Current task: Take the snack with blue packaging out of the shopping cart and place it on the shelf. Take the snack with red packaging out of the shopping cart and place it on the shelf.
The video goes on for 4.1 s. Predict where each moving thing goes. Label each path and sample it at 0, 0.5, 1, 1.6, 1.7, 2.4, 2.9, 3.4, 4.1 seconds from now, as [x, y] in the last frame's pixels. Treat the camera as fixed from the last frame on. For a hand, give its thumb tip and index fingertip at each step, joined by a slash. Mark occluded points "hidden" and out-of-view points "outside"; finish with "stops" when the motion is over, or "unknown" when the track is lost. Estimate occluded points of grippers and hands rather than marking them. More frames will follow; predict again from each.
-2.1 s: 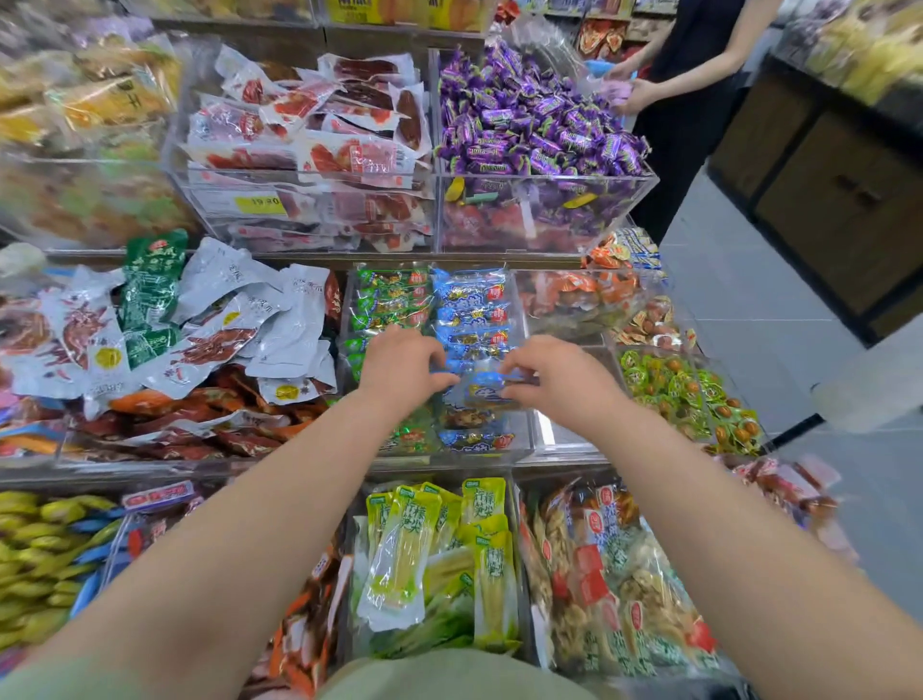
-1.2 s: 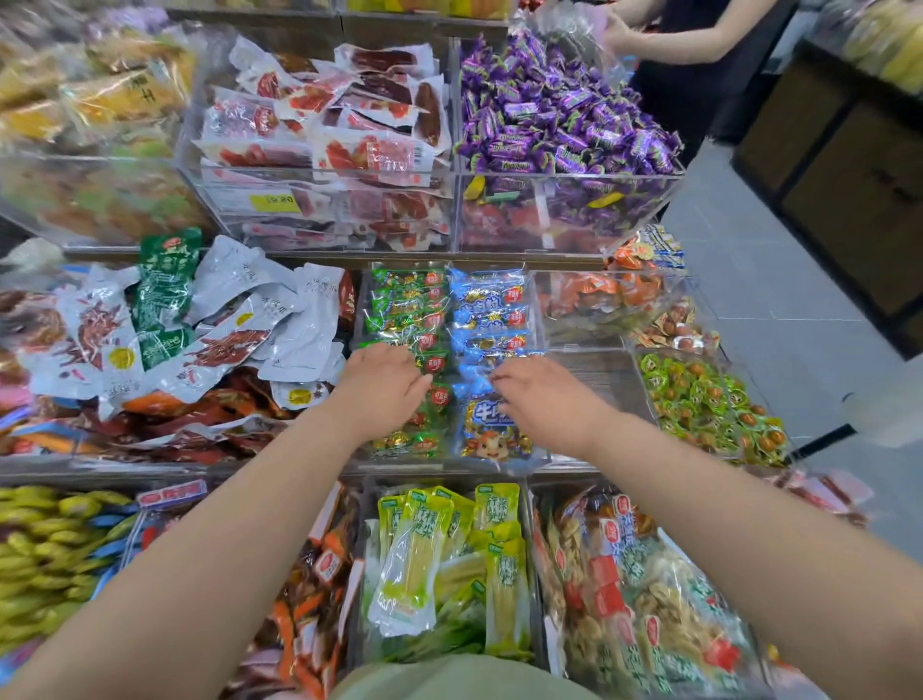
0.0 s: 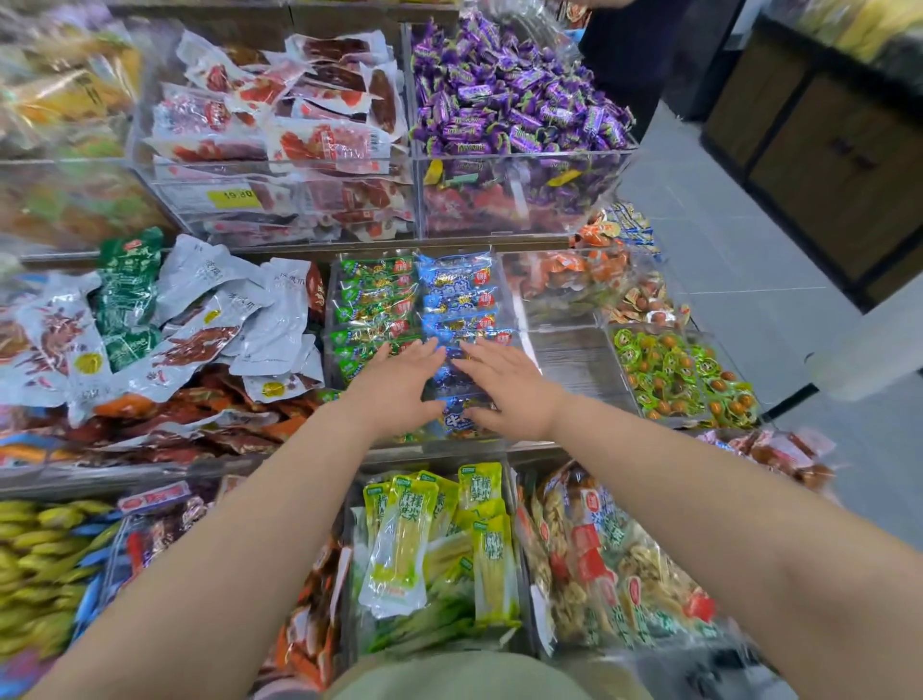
left hand: [446, 399]/[444, 342] [587, 515]/[591, 516] outside outside outside [887, 671]/[894, 683] [909, 675]/[876, 650] outside outside
right hand: [464, 404]/[456, 352] [690, 567]/[675, 559] outside outside outside outside outside outside outside

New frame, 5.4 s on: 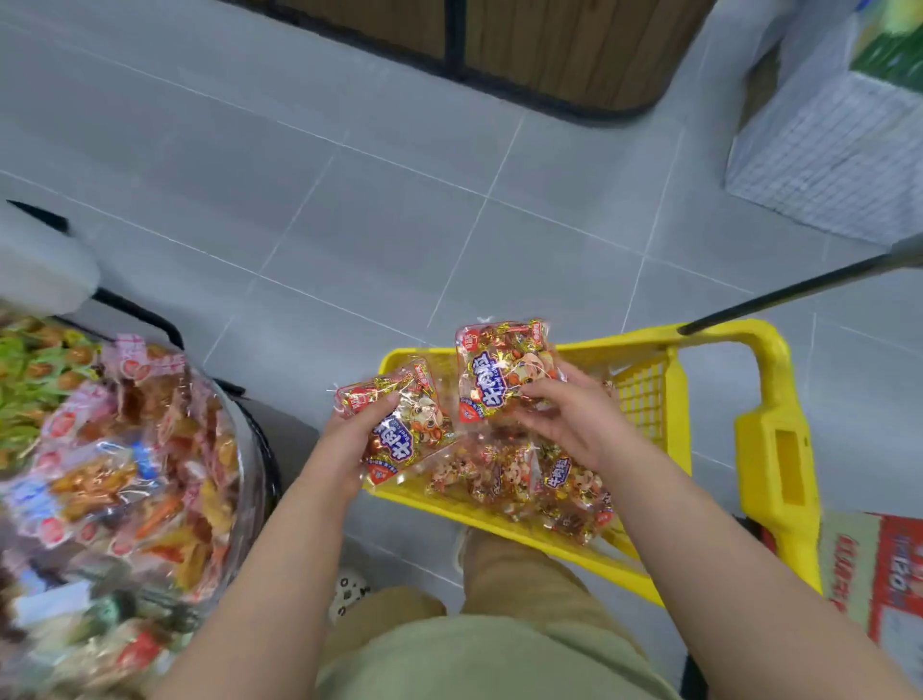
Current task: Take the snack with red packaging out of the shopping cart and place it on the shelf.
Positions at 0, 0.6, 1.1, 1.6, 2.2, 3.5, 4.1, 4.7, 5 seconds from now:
red beef snack packet: [505, 368] outside outside outside outside hidden outside hidden hidden
red beef snack packet: [397, 421] outside outside outside outside outside outside outside outside
left hand: [400, 399]/[396, 393] outside outside outside outside outside outside outside outside
right hand: [515, 391]/[515, 360] outside outside outside outside outside outside outside outside

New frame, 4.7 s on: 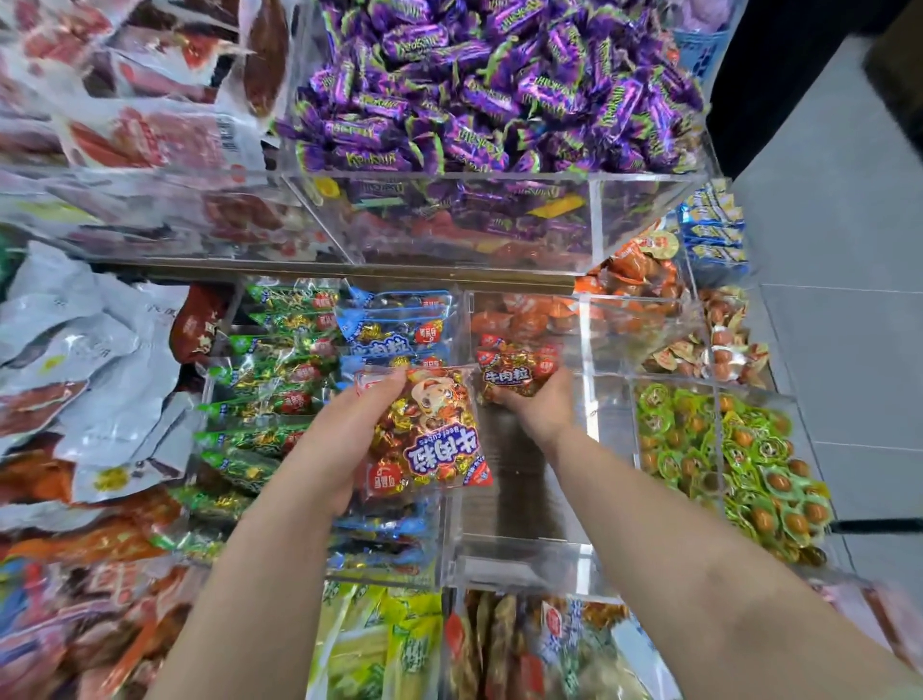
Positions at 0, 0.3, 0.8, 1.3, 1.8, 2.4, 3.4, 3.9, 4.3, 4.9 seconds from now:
red beef snack packet: [425, 432] [440, 423] [496, 467] [520, 376] [512, 388] [516, 386] [510, 378] [510, 378] hidden hidden
left hand: [410, 370]/[427, 391] [413, 388]/[428, 400] [534, 394]/[512, 410] [469, 406]/[409, 316] [471, 407]/[409, 317] [474, 405]/[411, 319] outside outside outside outside
right hand: [492, 391]/[537, 364] [523, 387]/[588, 374] [511, 476]/[505, 413] [531, 383]/[561, 395] [488, 405]/[559, 358] [485, 417]/[584, 367] outside outside outside outside

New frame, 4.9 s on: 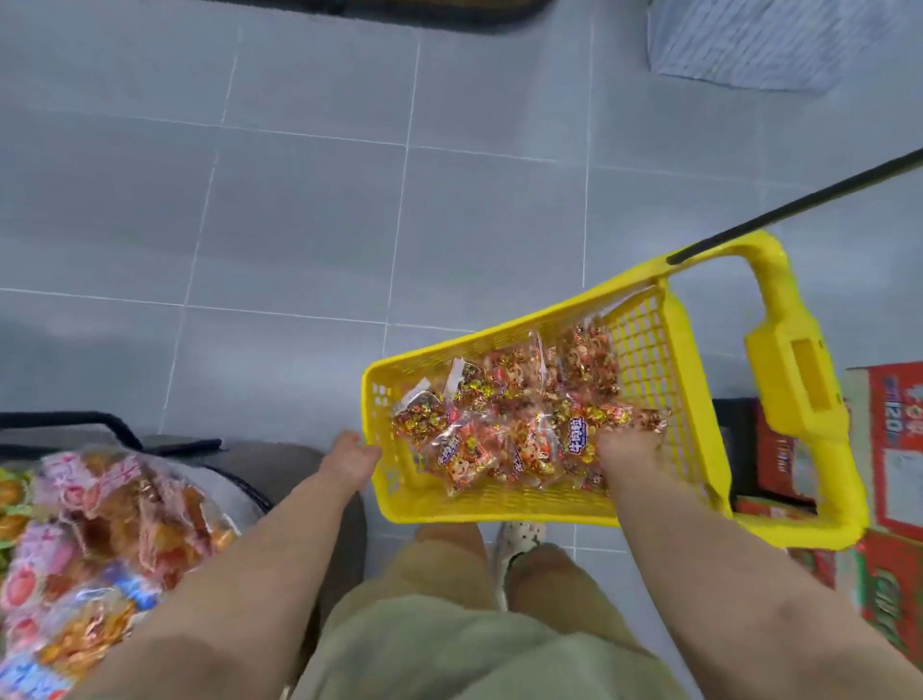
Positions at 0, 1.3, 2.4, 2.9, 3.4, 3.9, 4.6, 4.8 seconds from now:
red beef snack packet: hidden hidden hidden [520, 365] [558, 402] [504, 423] [498, 435] [484, 451]
red beef snack packet: hidden hidden [519, 434] [452, 452] [486, 435] hidden hidden hidden
red beef snack packet: [594, 430] [518, 436] hidden hidden hidden hidden hidden hidden
left hand: [377, 452]/[368, 447] [525, 425]/[481, 410] [523, 431]/[507, 419] [456, 440]/[440, 428] [496, 403]/[455, 408] [519, 414]/[480, 405] [503, 429]/[501, 436] [489, 442]/[487, 444]
right hand: [595, 440]/[619, 432] [588, 432]/[598, 429] [551, 428]/[556, 405] [539, 370]/[544, 356] [592, 399]/[583, 386] [524, 409]/[530, 386] [595, 375]/[589, 372] [602, 377]/[591, 372]

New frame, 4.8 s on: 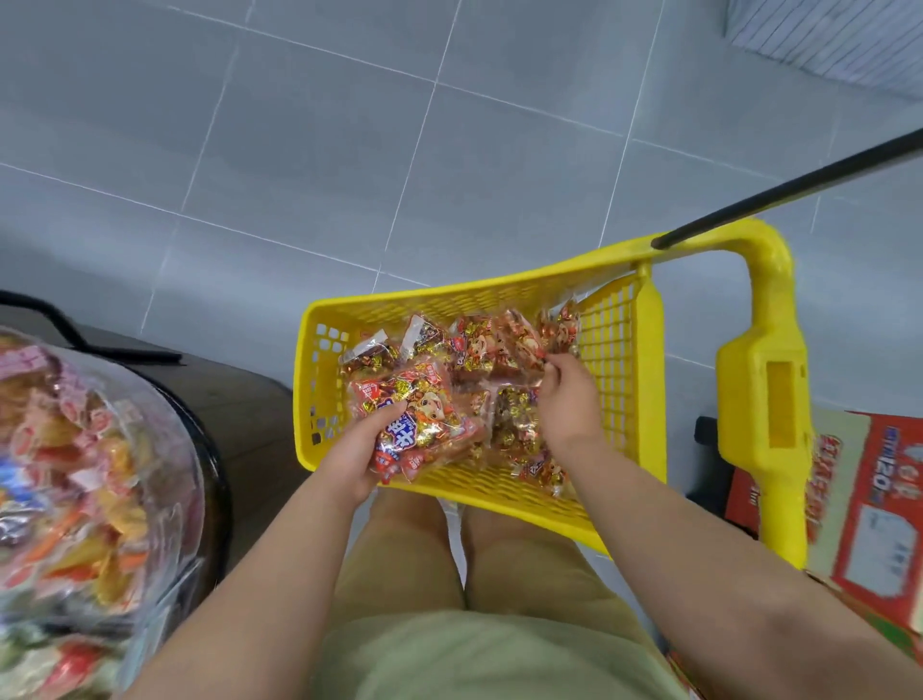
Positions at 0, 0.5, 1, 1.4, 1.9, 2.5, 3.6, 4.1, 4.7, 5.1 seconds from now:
red beef snack packet: [525, 342] [367, 383] outside outside outside outside hidden hidden outside hidden
red beef snack packet: [408, 416] [193, 510] outside outside hidden hidden hidden hidden outside outside
left hand: [412, 406]/[414, 409] [231, 471]/[255, 458] outside outside outside outside outside outside outside outside
right hand: [554, 362]/[546, 356] [420, 327]/[416, 321] outside outside outside outside outside outside outside outside

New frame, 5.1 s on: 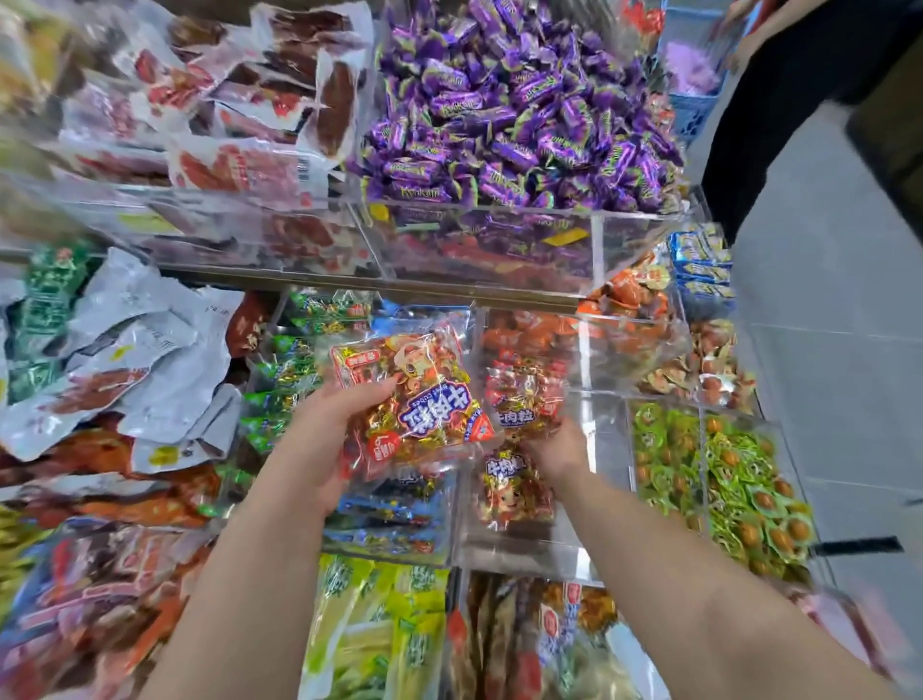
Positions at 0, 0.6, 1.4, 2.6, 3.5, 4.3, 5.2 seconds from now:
red beef snack packet: [512, 488] [528, 509] [547, 460] [525, 426] hidden [526, 409] hidden
red beef snack packet: [414, 400] [421, 412] [422, 411] [429, 414] [494, 463] [520, 447] [533, 436]
red beef snack packet: hidden hidden hidden hidden hidden [423, 432] [465, 425]
left hand: [402, 391]/[396, 381] [405, 404]/[402, 396] [410, 401]/[403, 388] [415, 405]/[410, 391] [509, 428]/[496, 410] [417, 385]/[423, 402] [437, 418]/[440, 391]
right hand: [519, 446]/[541, 428] [542, 498]/[559, 498] [552, 466]/[559, 474] [495, 449]/[572, 397] [493, 453]/[492, 366] [507, 465]/[550, 487] [498, 471]/[572, 447]

